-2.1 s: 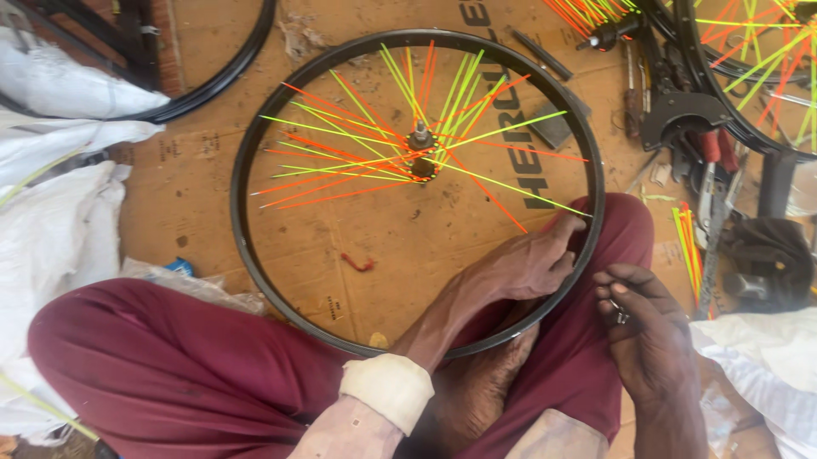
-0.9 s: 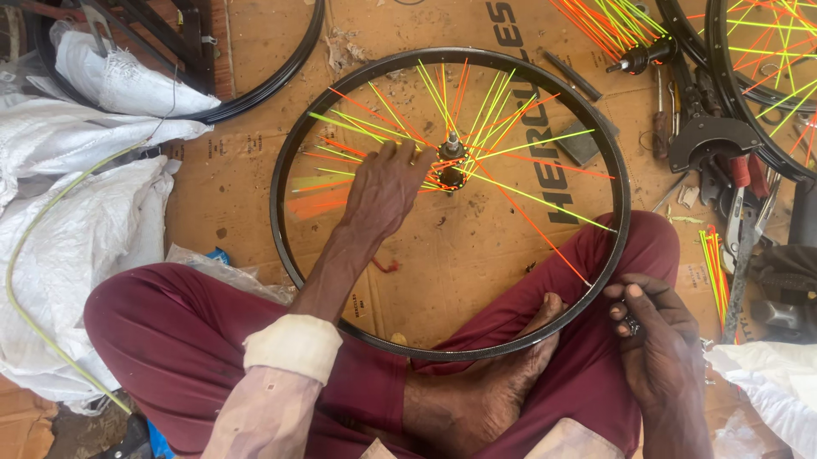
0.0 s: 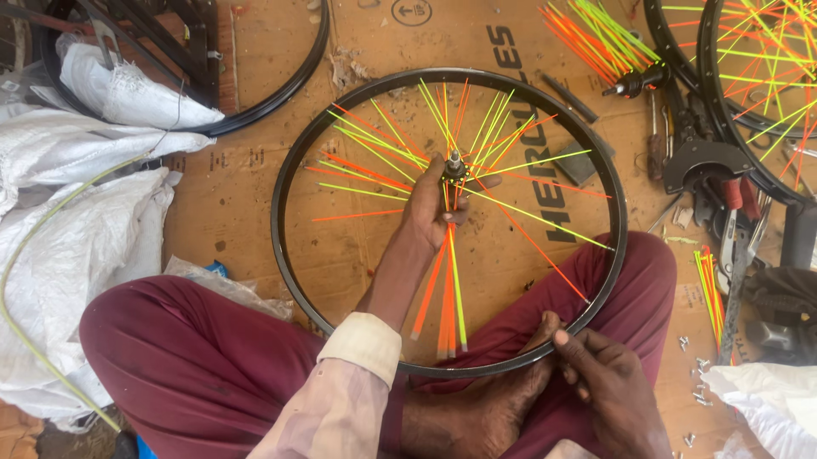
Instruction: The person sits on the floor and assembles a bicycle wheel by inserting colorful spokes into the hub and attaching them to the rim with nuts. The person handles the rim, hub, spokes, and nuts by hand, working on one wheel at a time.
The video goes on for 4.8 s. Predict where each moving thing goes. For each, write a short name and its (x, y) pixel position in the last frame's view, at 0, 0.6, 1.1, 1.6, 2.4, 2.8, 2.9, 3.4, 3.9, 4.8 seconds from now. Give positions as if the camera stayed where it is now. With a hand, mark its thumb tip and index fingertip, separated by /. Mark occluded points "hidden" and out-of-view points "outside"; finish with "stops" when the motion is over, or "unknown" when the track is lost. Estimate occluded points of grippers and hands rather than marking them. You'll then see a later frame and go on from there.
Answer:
black bicycle wheel with orange and yellow spokes: (449, 217) (437, 225) (437, 222) (436, 224) (422, 224) stops
handful of small silver spoke nuts: hidden hidden hidden (634, 330) (641, 321) (638, 331) (634, 332) (631, 332) (650, 369) (633, 360)
left hand: (435, 152)/(461, 164) (445, 184)/(442, 192) (443, 210)/(451, 227) (508, 233)/(496, 228) (592, 296)/(590, 283) (585, 298)/(583, 283) (583, 298)/(582, 286) (579, 302)/(579, 286) (588, 298)/(588, 264) (589, 324)/(581, 286)
right hand: (563, 334)/(562, 355) (610, 287)/(605, 291) (679, 298)/(656, 299) (641, 300)/(631, 283) (609, 313)/(614, 302) (606, 324)/(612, 319) (603, 327)/(609, 323) (600, 321)/(608, 316) (601, 351)/(614, 339) (601, 339)/(604, 332)

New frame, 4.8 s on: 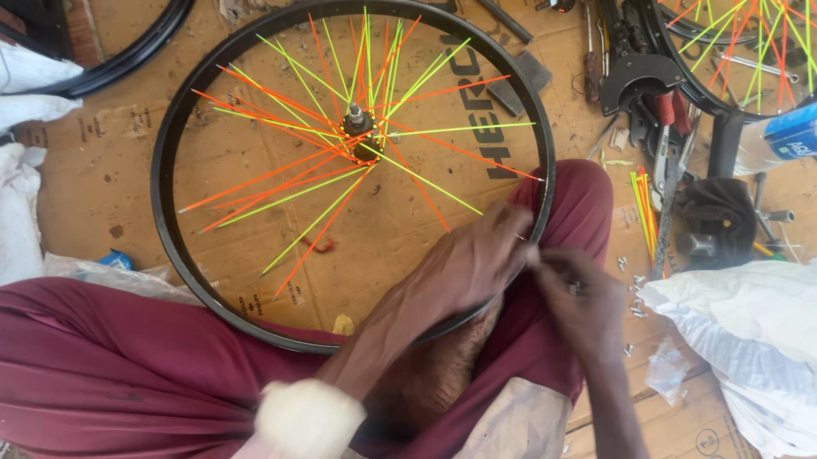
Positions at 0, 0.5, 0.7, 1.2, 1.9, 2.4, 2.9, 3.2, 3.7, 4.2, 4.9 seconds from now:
black bicycle wheel with orange and yellow spokes: (355, 171) (364, 163) (357, 167) (369, 165) (361, 164) (359, 172) (361, 171) (361, 167) (386, 150) (372, 152) (373, 152)
handful of small silver spoke nuts: (574, 287) (587, 272) (566, 280) (565, 274) (587, 260) (579, 271) (572, 282) (564, 277) hidden hidden hidden
left hand: (530, 259)/(521, 221) (529, 269)/(513, 260) (531, 271)/(517, 251) (508, 242)/(506, 234) (505, 250)/(511, 238) (509, 251)/(509, 240) (513, 251)/(508, 240) (511, 247)/(501, 235) (524, 231)/(516, 220) (517, 220)/(512, 208) (526, 218)/(520, 216)
right hand: (545, 271)/(547, 263) (553, 260)/(557, 248) (538, 270)/(540, 257) (543, 267)/(542, 255) (602, 254)/(593, 245) (555, 275)/(556, 263) (546, 280)/(554, 269) (540, 273)/(549, 263) (555, 250)/(568, 232) (545, 238)/(537, 219) (546, 242)/(551, 236)

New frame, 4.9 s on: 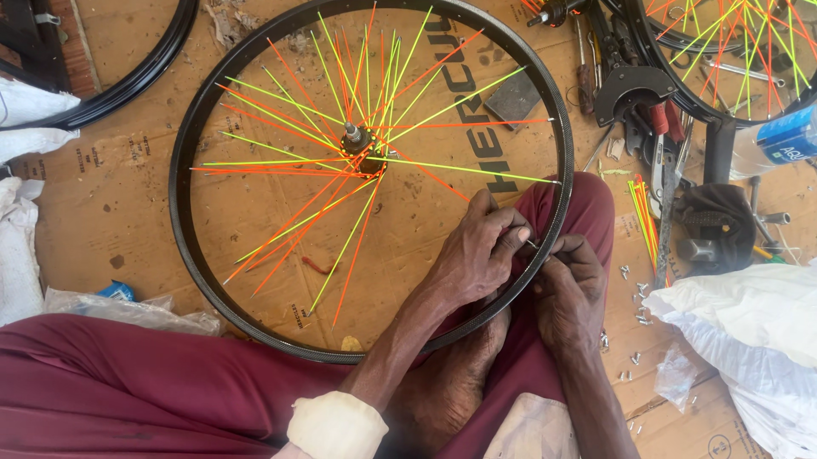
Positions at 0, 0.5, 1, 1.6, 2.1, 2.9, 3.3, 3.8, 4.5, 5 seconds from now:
black bicycle wheel with orange and yellow spokes: (371, 172) (370, 171) (388, 169) (406, 179) (415, 178) (401, 185) (366, 181) (373, 176) (373, 176) (372, 183)
left hand: (528, 232)/(520, 231) (526, 241)/(519, 234) (541, 223)/(520, 228) (305, 76)/(278, 59) (245, 87)/(228, 85) (216, 86)/(199, 81) (483, 206)/(489, 185) (527, 226)/(533, 187) (522, 234)/(533, 188) (399, 221)/(393, 185)
right hand: (548, 255)/(552, 249) (543, 255)/(547, 245) (541, 249)/(550, 234) (559, 253)/(570, 235) (569, 260)/(578, 237) (545, 273)/(547, 265) (534, 266)/(540, 253) (537, 263)/(549, 239) (542, 259)/(547, 234) (531, 266)/(517, 277)

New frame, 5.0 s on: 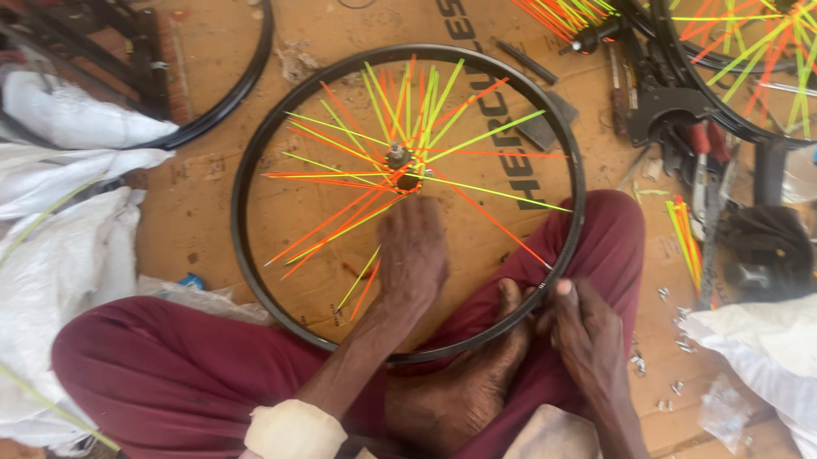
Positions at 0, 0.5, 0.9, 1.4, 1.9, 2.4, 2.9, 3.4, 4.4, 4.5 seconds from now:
black bicycle wheel with orange and yellow spokes: (408, 200) (417, 184) (413, 201) (412, 199) (414, 200) (413, 200) (413, 200) (407, 204) stops
handful of small silver spoke nuts: hidden hidden hidden hidden (585, 305) (577, 313) (593, 289) (612, 262) (608, 295) (606, 293)
left hand: (432, 236)/(427, 203) (457, 229)/(454, 221) (438, 209)/(440, 188) (376, 171)/(376, 165) (392, 188)/(383, 204) (434, 207)/(420, 197) (422, 205)/(418, 204) (505, 226)/(443, 203) (549, 265)/(557, 251) (548, 265)/(556, 250)
right hand: (559, 283)/(546, 294) (536, 265)/(538, 298) (544, 271)/(542, 301) (543, 270)/(541, 300) (592, 287)/(580, 268) (583, 292)/(571, 287) (550, 301)/(547, 302) (586, 257)/(588, 248) (580, 294)/(584, 286) (580, 292)/(585, 284)

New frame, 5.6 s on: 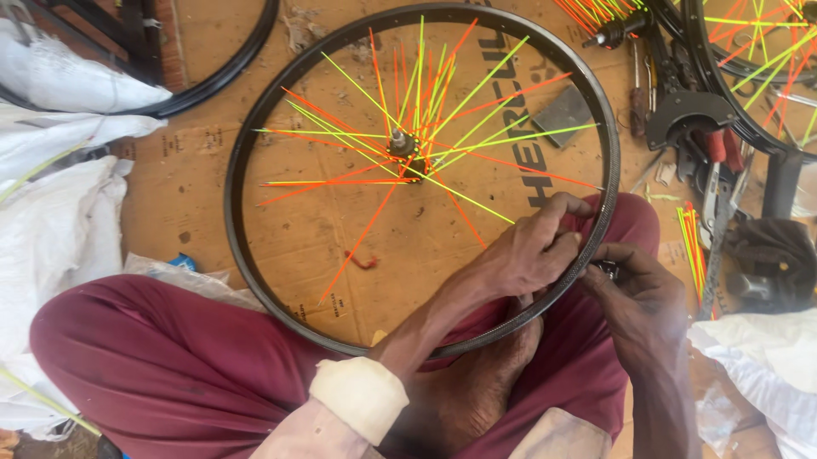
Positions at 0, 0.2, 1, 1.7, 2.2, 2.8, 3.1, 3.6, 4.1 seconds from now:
handful of small silver spoke nuts: (608, 269) (605, 269) (615, 272) (624, 289) (627, 298) (625, 280) (629, 273) (616, 256) (609, 261)
left hand: (574, 235)/(581, 205) (568, 244)/(585, 203) (577, 233)/(575, 204) (567, 264)/(569, 255) (565, 258)/(577, 237) (568, 256)/(570, 239) (573, 254)/(563, 240) (572, 234)/(579, 202) (551, 223)/(554, 196)
right hand: (587, 269)/(589, 252) (585, 268)/(585, 252) (592, 264)/(593, 250) (636, 278)/(624, 270) (595, 285)/(603, 275) (592, 276)/(606, 268) (601, 271)/(602, 262) (592, 256)/(593, 243) (588, 258)/(590, 247)

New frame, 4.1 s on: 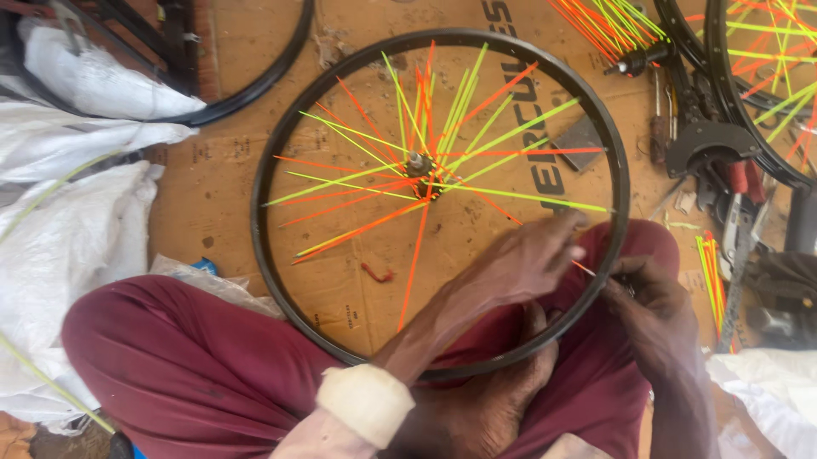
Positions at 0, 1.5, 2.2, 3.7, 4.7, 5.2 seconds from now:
black bicycle wheel with orange and yellow spokes: (440, 201) (463, 199) (471, 210) (456, 217) (427, 201) (434, 201)
handful of small silver spoke nuts: (627, 288) hidden (644, 295) (630, 303) (614, 287) (617, 288)
left hand: (570, 247)/(573, 220) (278, 166)/(280, 157) (297, 121)/(299, 115) (330, 78)/(337, 82) (578, 260)/(587, 232) (583, 259)/(588, 215)
right hand: (606, 283)/(607, 272) (618, 283)/(618, 277) (631, 295)/(631, 283) (613, 308)/(616, 294) (591, 285)/(600, 270) (598, 294)/(604, 265)

